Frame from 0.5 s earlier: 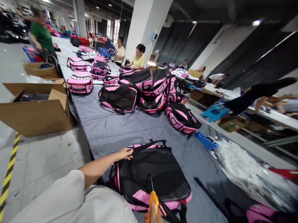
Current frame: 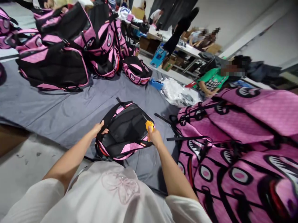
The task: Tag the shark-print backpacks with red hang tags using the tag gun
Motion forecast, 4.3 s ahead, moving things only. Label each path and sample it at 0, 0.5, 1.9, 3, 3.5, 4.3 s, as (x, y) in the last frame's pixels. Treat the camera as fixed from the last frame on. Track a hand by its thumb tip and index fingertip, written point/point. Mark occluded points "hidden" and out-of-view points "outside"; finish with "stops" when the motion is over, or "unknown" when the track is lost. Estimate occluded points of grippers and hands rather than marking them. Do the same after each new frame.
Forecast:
yellow-orange tag gun: (149, 126) (129, 125) (164, 153) (126, 162) (125, 164) (125, 166)
left hand: (104, 120)/(107, 126) (103, 120)/(108, 126) (126, 140)/(127, 138) (109, 125)/(110, 126) (113, 123)/(115, 127) (109, 120)/(117, 127)
right hand: (148, 127)/(146, 132) (129, 125)/(131, 129) (163, 158)/(162, 162) (125, 165)/(127, 166) unknown

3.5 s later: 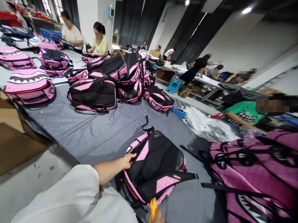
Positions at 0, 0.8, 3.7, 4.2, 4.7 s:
pink shark-print backpack: (154, 167) (153, 160) (155, 159) (157, 165) (163, 171)
left hand: (138, 153)/(139, 157) (134, 149)/(142, 158) outside/(163, 205) (164, 168)/(162, 167) (177, 170)/(171, 169)

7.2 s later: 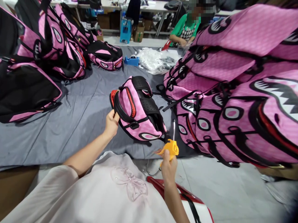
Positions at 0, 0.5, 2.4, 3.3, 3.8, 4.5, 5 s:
pink shark-print backpack: (138, 108) (146, 110) (131, 123) (127, 127) (122, 121) (118, 122) (126, 124)
yellow-orange tag gun: (170, 150) (178, 148) (126, 147) hidden hidden (134, 158) (132, 140)
left hand: (122, 110)/(122, 113) (136, 112)/(132, 116) (130, 118)/(138, 116) (125, 123)/(133, 122) (126, 120)/(128, 118) (120, 112)/(119, 113) (129, 115)/(128, 113)
right hand: (166, 149)/(160, 151) (168, 153)/(170, 157) (125, 150)/(129, 152) unknown

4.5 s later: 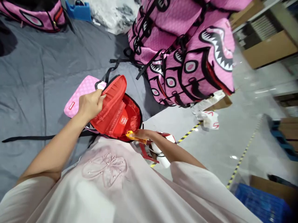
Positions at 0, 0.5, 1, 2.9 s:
pink shark-print backpack: (105, 108) (115, 107) (114, 103) (111, 105)
yellow-orange tag gun: (131, 135) (122, 119) (117, 118) (120, 102)
left hand: (103, 97)/(101, 98) (115, 96)/(112, 94) (102, 85)/(100, 81) (134, 124)/(133, 127)
right hand: (129, 138)/(138, 143) (121, 113)/(120, 120) (115, 115)/(116, 121) (106, 107)/(112, 101)

